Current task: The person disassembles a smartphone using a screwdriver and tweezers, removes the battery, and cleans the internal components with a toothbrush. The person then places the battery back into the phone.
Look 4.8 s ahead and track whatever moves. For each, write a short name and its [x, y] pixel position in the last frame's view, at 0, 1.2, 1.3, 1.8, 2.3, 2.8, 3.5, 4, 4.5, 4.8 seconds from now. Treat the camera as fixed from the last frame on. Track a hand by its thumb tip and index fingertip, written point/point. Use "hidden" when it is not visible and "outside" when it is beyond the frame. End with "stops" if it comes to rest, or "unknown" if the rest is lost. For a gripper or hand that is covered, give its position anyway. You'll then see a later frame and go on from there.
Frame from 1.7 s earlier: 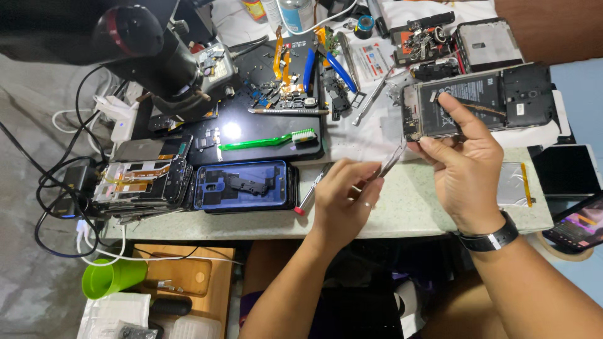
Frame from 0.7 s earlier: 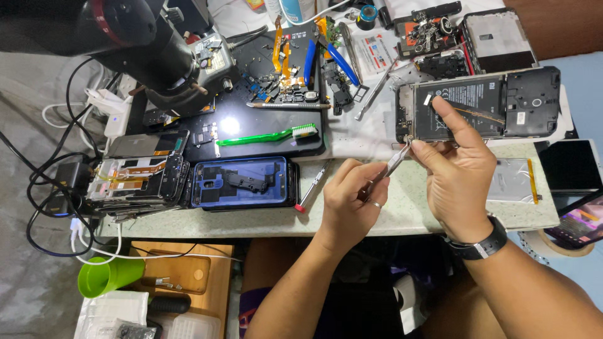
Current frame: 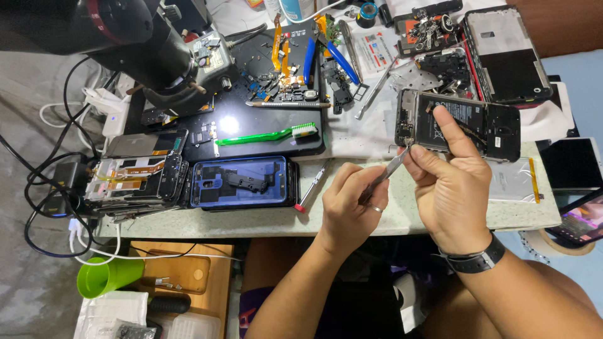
opened black smartphone: [458, 125] [495, 109] [496, 110] [491, 116] [468, 117] [466, 119] [463, 121] [462, 121] [460, 125] [460, 127]
metal tweezers: [387, 171] [388, 166] [385, 167] [382, 167] [370, 183] stops
left hand: [386, 181]/[379, 166] [381, 185]/[382, 171] [380, 184]/[381, 171] [378, 184]/[376, 171] [364, 198]/[359, 183] [364, 209]/[360, 194] [367, 204]/[363, 190] [366, 202]/[362, 188] [369, 198]/[361, 184] [370, 198]/[363, 183]
right hand: [419, 148]/[436, 107] [419, 141]/[445, 100] [420, 141]/[445, 101] [413, 145]/[436, 107] [399, 159]/[416, 117] [392, 158]/[410, 117] [389, 162]/[407, 119] [389, 163]/[405, 121] [389, 164]/[410, 120] [390, 166]/[413, 121]

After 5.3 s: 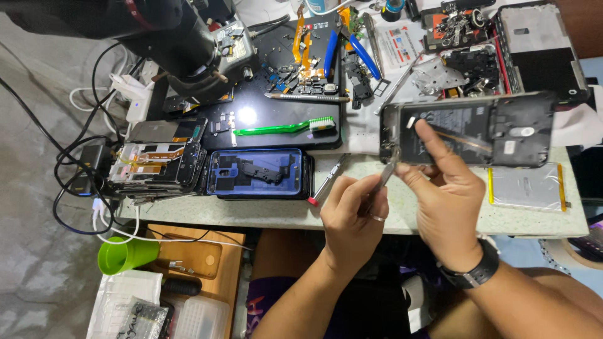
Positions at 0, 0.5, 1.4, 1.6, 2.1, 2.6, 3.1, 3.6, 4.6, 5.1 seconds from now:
opened black smartphone: [466, 131] [495, 125] [492, 130] [488, 132] [483, 132] [531, 95] [547, 93] [532, 93] [472, 116] [488, 105]
metal tweezers: [384, 176] [393, 178] [392, 178] [394, 177] [400, 175] [407, 170] [403, 82] [389, 106] stops
small black circuit board: hidden hidden hidden hidden hidden hidden hidden [444, 122] [398, 135] [406, 145]
left hand: [384, 189]/[377, 175] [391, 197]/[387, 184] [390, 190]/[385, 177] [391, 188]/[385, 175] [397, 189]/[391, 175] [388, 184]/[397, 171] [389, 115]/[393, 105] [402, 119]/[402, 101] [399, 148]/[384, 121] [405, 158]/[400, 148]
right hand: [400, 168]/[422, 125] [413, 158]/[439, 117] [411, 162]/[436, 121] [411, 163]/[439, 120] [420, 158]/[444, 117] [489, 118]/[506, 74] [491, 122]/[508, 79] [454, 136]/[473, 91] [417, 155]/[416, 118] [434, 144]/[451, 99]

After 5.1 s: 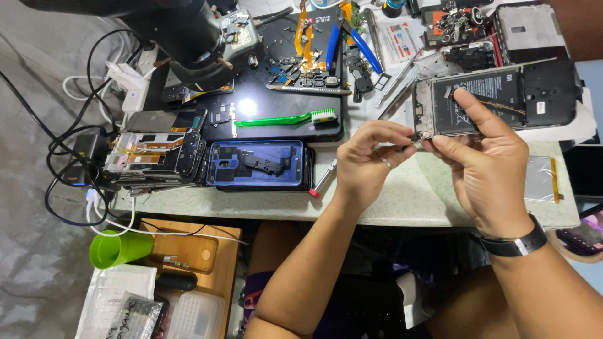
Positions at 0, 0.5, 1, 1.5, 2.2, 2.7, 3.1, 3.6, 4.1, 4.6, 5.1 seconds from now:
opened black smartphone: [494, 100] [495, 100] [491, 99] [504, 100] [490, 97] [486, 98] [489, 99] [488, 98] [485, 101] [448, 93] [439, 87]
small black circuit board: [412, 138] [397, 136] [384, 127] [384, 130] [404, 141] [404, 140] [397, 139] [370, 129] hidden hidden hidden
left hand: [410, 152]/[406, 141] [402, 149]/[394, 136] [384, 134]/[379, 118] [382, 136]/[377, 125] [406, 152]/[399, 140] [399, 144]/[393, 133] [395, 141]/[387, 130] [369, 132]/[359, 121] [398, 138]/[401, 140] [376, 128]/[383, 128] [367, 127]/[373, 129]
right hand: [439, 138]/[457, 94] [445, 135]/[462, 90] [437, 139]/[454, 92] [443, 137]/[459, 97] [421, 144]/[422, 135] [427, 143]/[423, 138] [430, 142]/[425, 137] [424, 144]/[422, 139] [426, 156]/[425, 150] [432, 232]/[415, 224] [419, 190]/[430, 182]

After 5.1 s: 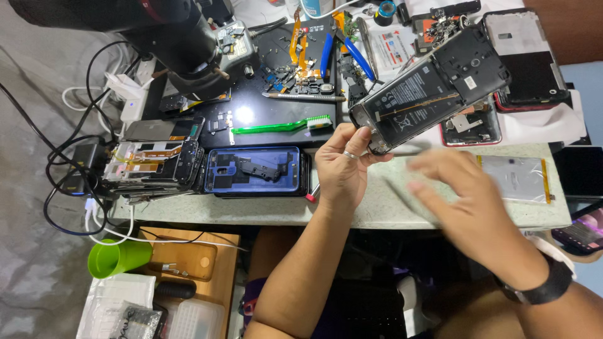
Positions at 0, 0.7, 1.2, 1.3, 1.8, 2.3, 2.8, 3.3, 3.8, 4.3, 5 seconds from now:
opened black smartphone: [431, 92] [474, 106] [489, 101] [486, 104] [485, 103] [488, 102] [483, 106] [419, 190] [410, 193] [391, 194] [406, 190]
green toothbrush: [282, 127] [282, 127] [282, 127] [282, 127] [282, 127] [282, 127] [282, 127] [282, 127] [282, 127] [282, 127] [299, 111]
left hand: [362, 132]/[368, 134] [387, 139]/[393, 140] [394, 142]/[399, 139] [394, 143]/[399, 140] [397, 144]/[400, 141] [397, 146]/[400, 142] [401, 148]/[402, 148] [356, 190]/[350, 192] [348, 180]/[349, 182] [294, 112]/[292, 103] [292, 123]/[292, 113]
right hand: [415, 193]/[425, 185] [405, 150]/[412, 115] [417, 151]/[452, 92] [418, 150]/[451, 92] [417, 151]/[448, 95] [415, 152]/[448, 96] [412, 155]/[442, 102] [382, 246]/[380, 187] [380, 225]/[373, 187] [393, 191]/[389, 176] [372, 216]/[357, 204]

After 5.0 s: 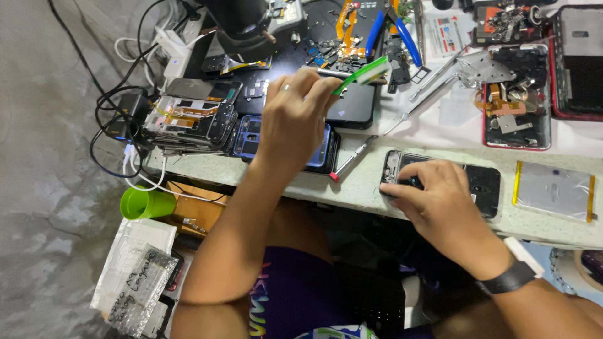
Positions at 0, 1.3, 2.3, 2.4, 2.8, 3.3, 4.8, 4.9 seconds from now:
green toothbrush: [345, 83] [359, 173] [367, 213] [361, 205] [344, 198] [366, 204] [366, 175] [371, 187]
left hand: [335, 95]/[337, 84] [339, 200]/[357, 178] [341, 231]/[362, 219] [335, 219]/[355, 211] [324, 216]/[341, 206] [339, 220]/[362, 207] [348, 194]/[363, 182] [349, 201]/[362, 193]
right hand: [400, 203]/[387, 188] [416, 213]/[394, 203] [416, 209]/[402, 205] [415, 210]/[400, 207] [415, 209]/[401, 206] [417, 209]/[411, 210] stops

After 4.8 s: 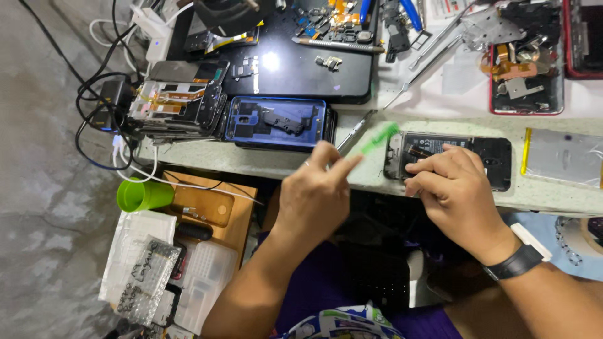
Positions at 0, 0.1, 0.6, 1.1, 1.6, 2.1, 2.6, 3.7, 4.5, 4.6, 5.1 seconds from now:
opened black smartphone: [448, 161] [448, 157] [447, 159] [449, 158] [450, 161] [450, 162] [451, 160] [449, 162] [449, 159] [444, 155] [434, 162]
green toothbrush: [363, 151] [369, 164] [363, 154] [370, 159] [371, 171] [373, 180] [364, 143] [375, 167] [369, 188] [404, 201] [315, 90]
left hand: [344, 172]/[361, 158] [346, 180]/[360, 170] [336, 176]/[354, 163] [348, 180]/[366, 166] [353, 190]/[368, 173] [347, 206]/[365, 190] [350, 173]/[366, 151] [358, 196]/[356, 183] [348, 213]/[363, 197] [377, 227]/[390, 212] [290, 96]/[301, 89]
right hand: [421, 185]/[414, 184] [421, 186]/[415, 185] [419, 186]/[413, 187] [423, 187]/[415, 188] [421, 185]/[414, 187] [425, 183]/[417, 186] [422, 185]/[418, 189] [419, 192]/[416, 173] [461, 172]/[456, 154] [456, 171]/[453, 156] [467, 135]/[477, 153]

